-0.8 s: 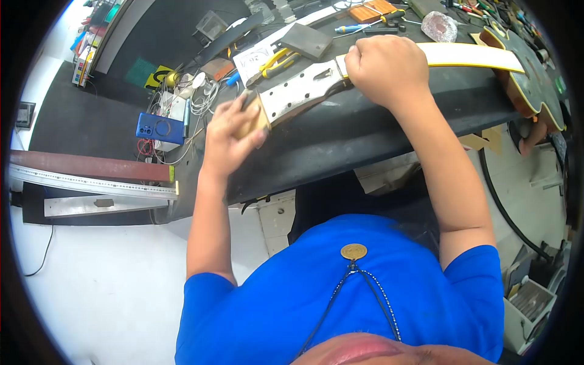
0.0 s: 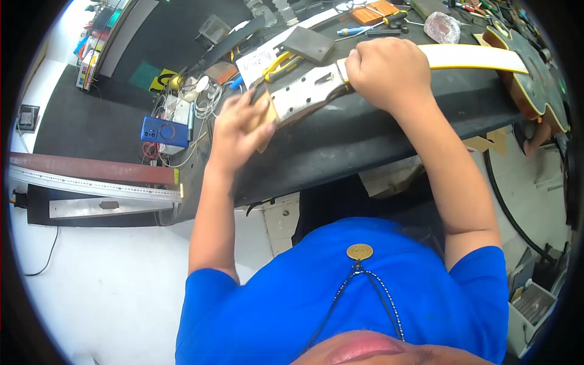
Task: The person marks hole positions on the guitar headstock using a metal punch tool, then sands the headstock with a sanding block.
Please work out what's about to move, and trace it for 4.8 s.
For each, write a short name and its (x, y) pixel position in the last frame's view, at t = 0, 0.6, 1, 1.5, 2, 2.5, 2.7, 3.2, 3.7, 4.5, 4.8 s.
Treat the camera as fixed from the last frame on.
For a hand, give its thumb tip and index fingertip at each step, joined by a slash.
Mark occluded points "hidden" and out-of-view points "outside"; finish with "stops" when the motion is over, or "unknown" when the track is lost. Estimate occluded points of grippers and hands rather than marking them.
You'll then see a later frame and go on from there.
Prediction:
tan sanding block: (259, 115) (290, 104) (269, 104) (276, 112) (284, 112) (290, 110) (307, 103) (307, 95) (298, 95) (289, 106) (295, 114)
left hand: (275, 131)/(265, 104) (301, 129)/(295, 96) (293, 127)/(285, 95) (290, 128)/(285, 97) (295, 126)/(290, 96) (304, 129)/(299, 98) (320, 130)/(316, 96) (320, 122)/(315, 87) (311, 121)/(303, 86) (301, 126)/(293, 95) (308, 136)/(301, 103)

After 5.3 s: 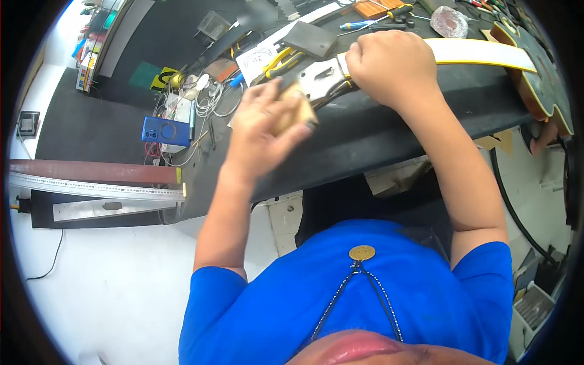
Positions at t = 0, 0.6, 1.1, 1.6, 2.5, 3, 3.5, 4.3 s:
tan sanding block: (294, 109) (297, 116) (302, 102) (290, 106) (302, 126) (308, 112) (295, 106) (288, 90)
left hand: (304, 131)/(296, 98) (311, 144)/(303, 106) (313, 129)/(308, 94) (300, 127)/(293, 95) (313, 155)/(312, 116) (317, 141)/(318, 102) (306, 132)/(301, 97) (302, 118)/(295, 85)

